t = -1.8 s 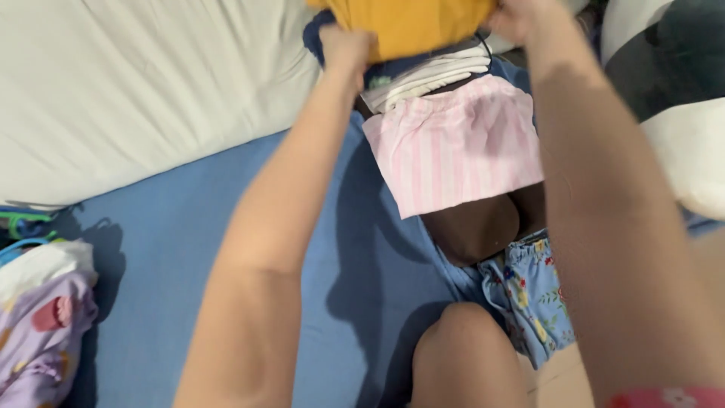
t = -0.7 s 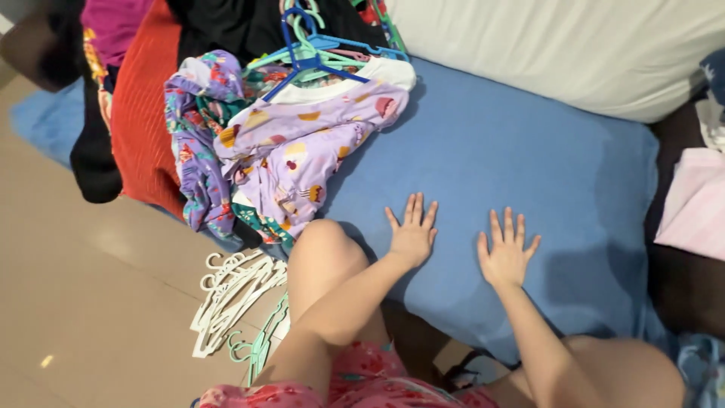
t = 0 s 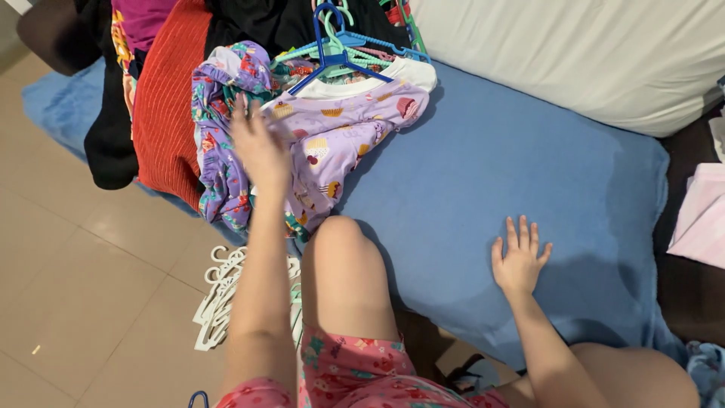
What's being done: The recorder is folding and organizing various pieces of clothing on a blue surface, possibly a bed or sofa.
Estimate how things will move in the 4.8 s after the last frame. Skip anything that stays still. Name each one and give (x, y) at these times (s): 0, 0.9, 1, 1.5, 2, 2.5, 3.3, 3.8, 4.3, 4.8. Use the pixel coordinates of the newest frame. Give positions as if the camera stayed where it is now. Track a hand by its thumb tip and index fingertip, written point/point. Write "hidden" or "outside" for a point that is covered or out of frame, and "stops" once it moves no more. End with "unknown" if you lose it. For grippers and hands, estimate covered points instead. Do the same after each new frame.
purple patterned shorts: (223, 136) (564, 219) (574, 250) (568, 274) (586, 292) (553, 227) (582, 252) (609, 237) (504, 240) (517, 230)
left hand: (276, 130)/(256, 101) (517, 196)/(535, 167) (505, 211)/(529, 180) (566, 235)/(623, 206) (504, 253)/(499, 232) (533, 140)/(534, 159) (535, 197)/(537, 152) (551, 249)/(545, 220) (488, 155)/(512, 169) (483, 148)/(489, 169)
right hand: (499, 238)/(510, 218) (623, 231)/(588, 182) (641, 227)/(618, 199) (650, 246)/(722, 222) (649, 218)/(617, 213) (618, 239)/(590, 226) (665, 203)/(613, 194) outside/(640, 160) (534, 254)/(542, 231) (584, 227)/(583, 214)

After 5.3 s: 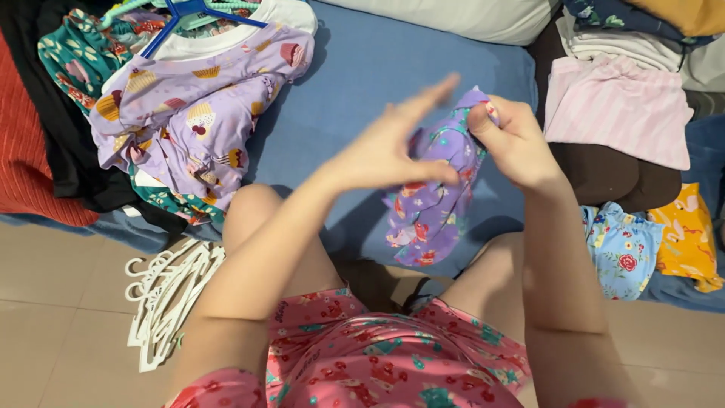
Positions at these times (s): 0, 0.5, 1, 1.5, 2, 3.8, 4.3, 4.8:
purple patterned shorts: (439, 193) (405, 193) (446, 189) (460, 190) (452, 175) (429, 47) (423, 167) (412, 181)
left hand: (445, 165)/(444, 85) (424, 116)/(446, 128) (453, 146)/(446, 154) (432, 198)/(448, 170) (409, 117)/(418, 147) (307, 94)/(309, 65) (413, 140)/(409, 129) (419, 183)/(427, 174)
right hand: (480, 107)/(471, 128) (469, 171)/(457, 165) (473, 152)/(466, 126) (536, 121)/(499, 130) (601, 87)/(548, 99) (540, 152)/(538, 144) (451, 163)/(449, 166) (450, 178)/(426, 169)

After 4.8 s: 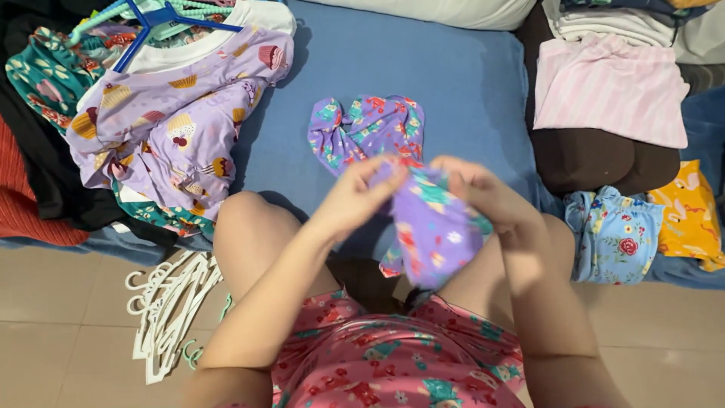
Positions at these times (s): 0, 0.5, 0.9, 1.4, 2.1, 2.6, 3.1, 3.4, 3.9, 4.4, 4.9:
purple patterned shorts: (408, 190) (396, 188) (380, 172) (369, 174) (337, 184) (408, 224) (427, 235) (418, 232) (414, 223) (405, 220) (395, 248)
left hand: (415, 194)/(423, 183) (419, 258)/(435, 235) (420, 215)/(425, 195) (326, 172)/(338, 140) (200, 83)/(192, 85) (400, 181)/(402, 172) (434, 240)/(435, 220) (439, 233)/(449, 216) (430, 233)/(440, 203) (380, 204)/(389, 182) (430, 218)/(427, 201)
right hand: (447, 187)/(422, 176) (474, 195)/(450, 198) (428, 188)/(432, 181) (392, 225)/(384, 201) (470, 207)/(474, 199) (456, 229)/(454, 212) (474, 183)/(456, 173) (457, 200)/(440, 190) (475, 194)/(440, 185) (442, 199)/(451, 197) (438, 217)/(454, 195)

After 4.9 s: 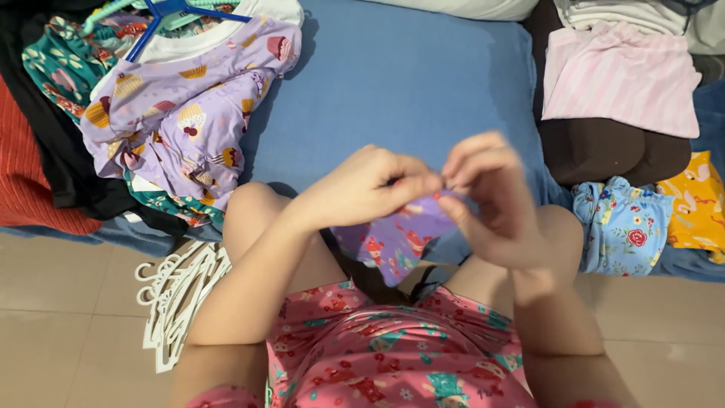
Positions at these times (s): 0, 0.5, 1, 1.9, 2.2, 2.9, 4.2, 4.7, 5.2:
purple patterned shorts: (394, 236) (370, 201) (457, 54) (516, 68) (535, 73) (419, 118) (481, 167) (441, 162) (429, 157)
left hand: (430, 204)/(426, 188) (223, 77)/(173, 78) (227, 52)/(254, 18) unknown
right hand: (437, 203)/(452, 180) (546, 158)/(547, 143) (667, 154)/(685, 139) unknown

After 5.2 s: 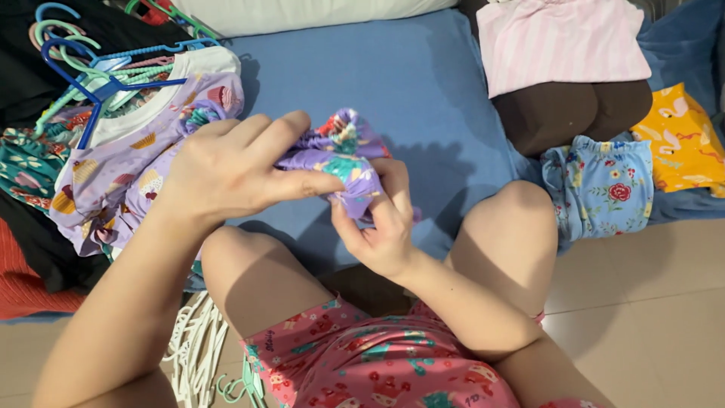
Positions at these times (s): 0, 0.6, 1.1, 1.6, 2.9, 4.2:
purple patterned shorts: (338, 161) (292, 214) (302, 205) (350, 226) (345, 150) (374, 144)
left hand: (316, 172)/(354, 171) (309, 219)/(307, 224) (273, 174)/(275, 185) (322, 207)/(342, 189) (295, 164)/(301, 92) (311, 148)/(275, 113)
right hand: (334, 208)/(349, 176) (333, 292)/(319, 274) (362, 263)/(379, 263) (424, 236)/(418, 231) (363, 202)/(406, 161) (454, 188)/(473, 142)

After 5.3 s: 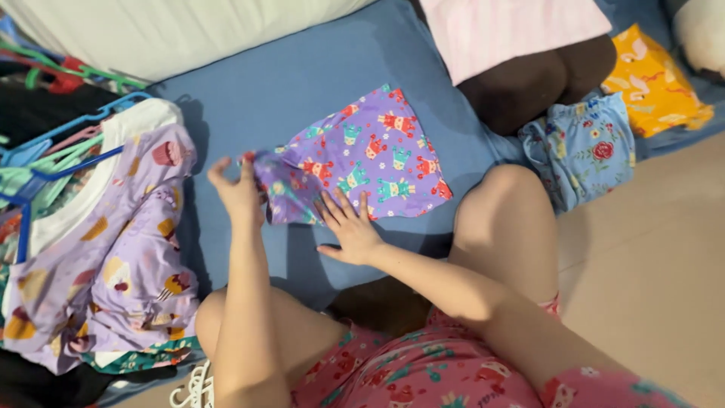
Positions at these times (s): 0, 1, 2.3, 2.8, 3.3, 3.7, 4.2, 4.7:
purple patterned shorts: (357, 161) (397, 149) (491, 145) (685, 168) outside outside outside (612, 9)
left hand: (253, 165)/(239, 165) (387, 140)/(380, 113) (439, 139)/(425, 124) (578, 114)/(579, 124) (531, 99)/(516, 85) (504, 119)/(496, 100) (455, 150)/(451, 132) (380, 185)/(382, 183)
right hand: (320, 248)/(321, 201) (377, 184)/(389, 154) (505, 169)/(493, 145) outside outside (609, 17)/(589, 17) (649, 33)/(645, 34) (616, 19)/(619, 21)

